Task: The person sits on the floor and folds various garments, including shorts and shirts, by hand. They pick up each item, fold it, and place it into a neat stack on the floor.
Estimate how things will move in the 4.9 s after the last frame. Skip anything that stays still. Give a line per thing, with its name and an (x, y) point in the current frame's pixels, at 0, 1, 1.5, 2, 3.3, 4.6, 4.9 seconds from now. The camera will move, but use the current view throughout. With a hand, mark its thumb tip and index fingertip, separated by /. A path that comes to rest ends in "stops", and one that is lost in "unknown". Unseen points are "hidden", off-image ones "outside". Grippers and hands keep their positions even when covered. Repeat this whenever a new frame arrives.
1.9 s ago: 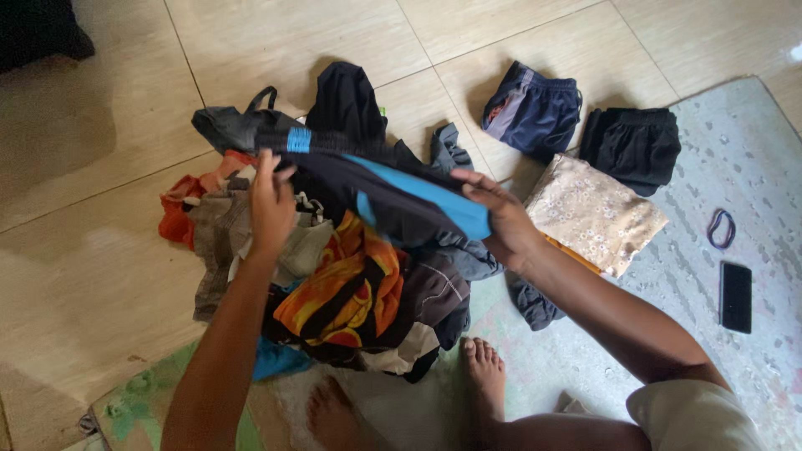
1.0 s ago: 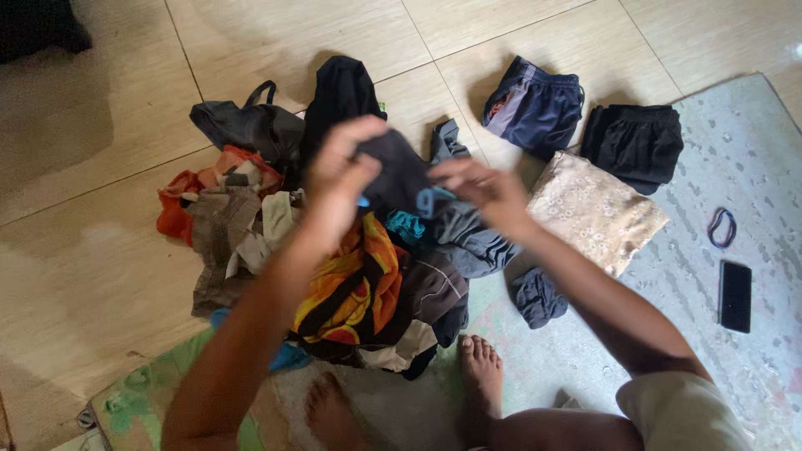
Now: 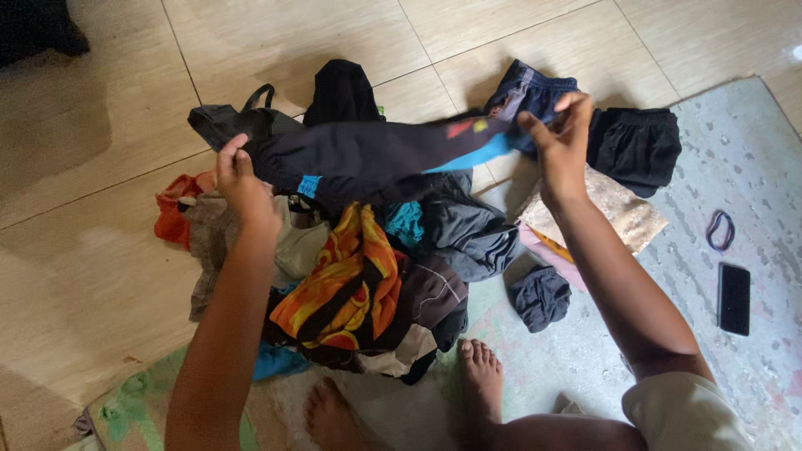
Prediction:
black shorts with blue stripe: (370, 157) (438, 150) (434, 161) (461, 227) (447, 211) (380, 178) (406, 144)
left hand: (246, 151)/(248, 138) (356, 177)/(368, 162) (318, 139)/(307, 130) (344, 183)/(352, 161) (449, 244)/(426, 145) (324, 177)/(276, 128) (292, 143)/(278, 111)
right hand: (519, 121)/(549, 112) (534, 121)/(516, 121) (533, 151)/(572, 147) (582, 168)/(588, 124) (445, 227)/(465, 160) (508, 139)/(514, 149) (527, 116)/(529, 116)

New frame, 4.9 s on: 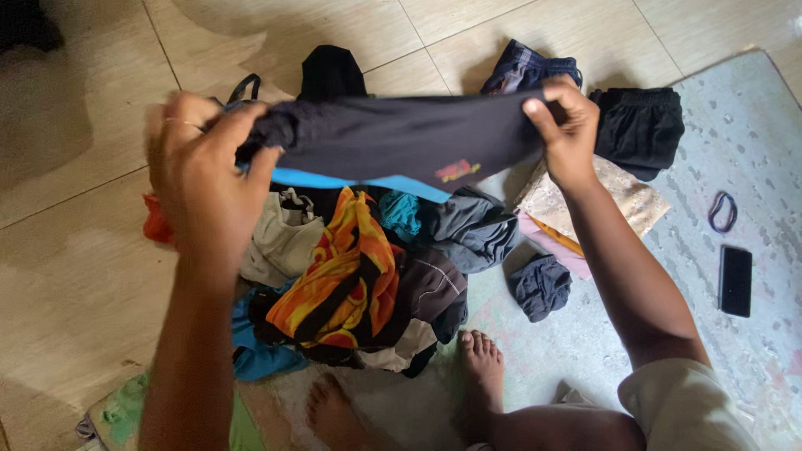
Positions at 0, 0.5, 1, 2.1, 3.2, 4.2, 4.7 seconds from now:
black shorts with blue stripe: (395, 140) (387, 168) (375, 245) (388, 225) (426, 240) (620, 130) (625, 91)
left hand: (273, 145)/(254, 113) (270, 196)/(269, 183) (301, 296)/(285, 275) (349, 261)/(333, 223) (399, 243)/(413, 248) (394, 274)/(405, 280) (395, 276)/(405, 281)
right hand: (523, 106)/(525, 106) (514, 219)/(507, 202) (446, 305)/(437, 287) (382, 283)/(383, 238) (448, 235)/(432, 235) (637, 144)/(641, 156) (675, 67)/(664, 63)

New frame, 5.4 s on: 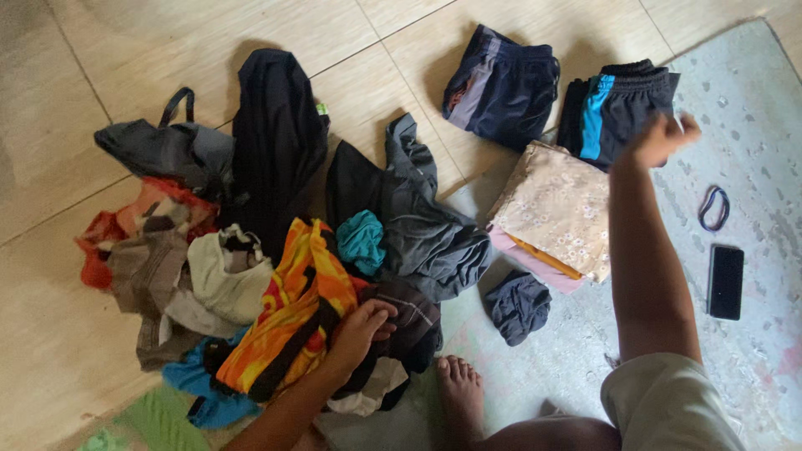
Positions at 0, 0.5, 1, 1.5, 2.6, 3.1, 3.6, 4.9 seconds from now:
black shorts with grey waistband: (355, 179) (355, 179) (354, 172) (420, 263) (405, 344) (432, 302) (426, 244) (407, 216)
left hand: (382, 311)/(393, 313) (386, 328)/(392, 326) (379, 321)/(385, 314) (294, 227)/(344, 222) (369, 287)/(376, 269) outside (341, 253)/(353, 247) (254, 186)/(251, 184)
right hand: (656, 111)/(681, 108) (373, 186)/(384, 156) (391, 122)/(402, 94) (505, 423)/(543, 363) (409, 285)/(395, 273) (380, 256)/(369, 249) (356, 214)/(347, 208) (577, 196)/(568, 203)

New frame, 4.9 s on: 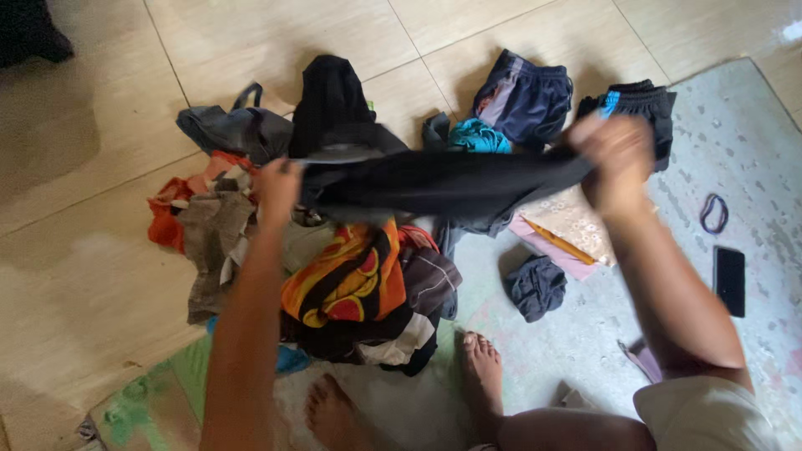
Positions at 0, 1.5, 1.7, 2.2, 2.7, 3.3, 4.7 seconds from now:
black shorts with grey waistband: (432, 184) (440, 194) (384, 184) (405, 183) (467, 209) (467, 249) (431, 200)
left hand: (297, 163)/(293, 164) (392, 189)/(387, 189) (301, 154)/(302, 163) (276, 147)/(293, 149) (417, 211)/(400, 172) (416, 209)/(416, 177) (305, 144)/(292, 135)
right hand: (582, 147)/(574, 153) (405, 172)/(389, 168) (435, 169)/(421, 181) (592, 99)/(604, 84) (519, 189)/(500, 161) (520, 215)/(515, 222) (563, 171)/(603, 168)

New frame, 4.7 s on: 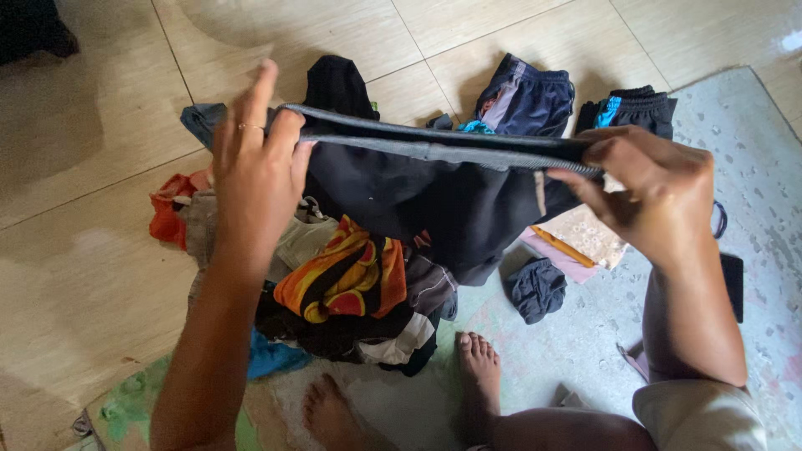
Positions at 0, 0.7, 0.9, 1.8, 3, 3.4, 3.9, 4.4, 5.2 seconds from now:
black shorts with grey waistband: (432, 194) (434, 211) (432, 145) (365, 258) (362, 256) (358, 256) (360, 262) (360, 263) (364, 234)
left hand: (311, 139)/(298, 130) (313, 129)/(302, 109) (265, 55)/(270, 26) (254, 271)/(248, 259) (252, 276)/(250, 277) (251, 273)/(249, 271) (254, 275)/(248, 276) (262, 288)/(255, 292) (243, 255)/(242, 259)
right hand: (559, 167)/(597, 164) (589, 107)/(629, 61) (643, 78)/(671, 29) (414, 363)/(398, 350) (428, 169)/(432, 158) (388, 128)/(389, 112) (387, 143)/(389, 140) (379, 132)/(387, 132) (441, 68)/(439, 76)

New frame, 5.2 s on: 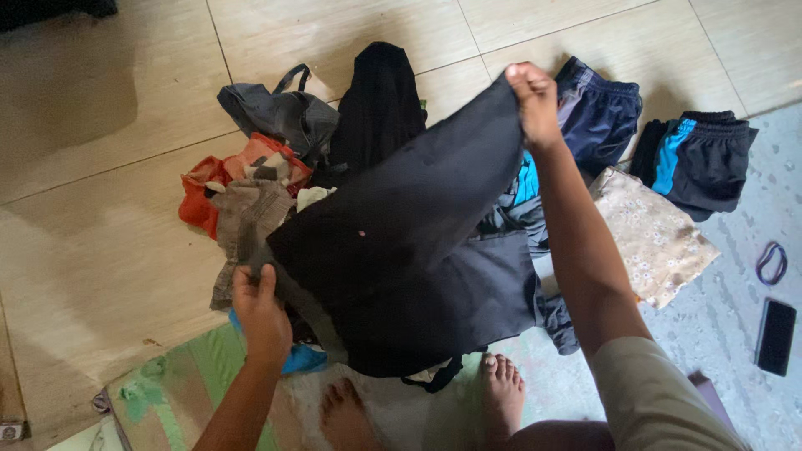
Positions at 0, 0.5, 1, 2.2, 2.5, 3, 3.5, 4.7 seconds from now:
black shorts with grey waistband: (401, 257) (394, 257) (392, 266) (388, 271) (389, 266) (395, 255) (396, 221) (371, 219)
left hand: (270, 268)/(268, 272) (258, 260)/(259, 264) (325, 302)/(312, 286) (353, 374)/(331, 352) (346, 382)/(348, 347) (319, 352)/(325, 320) (292, 293)/(291, 275) (326, 301)/(297, 300)
right hand: (510, 73)/(506, 82) (467, 119)/(467, 90) (471, 181)/(483, 164) (533, 322)/(540, 320) (557, 283)/(555, 285) (569, 241)/(565, 217) (540, 143)/(524, 141) (431, 264)/(427, 237)

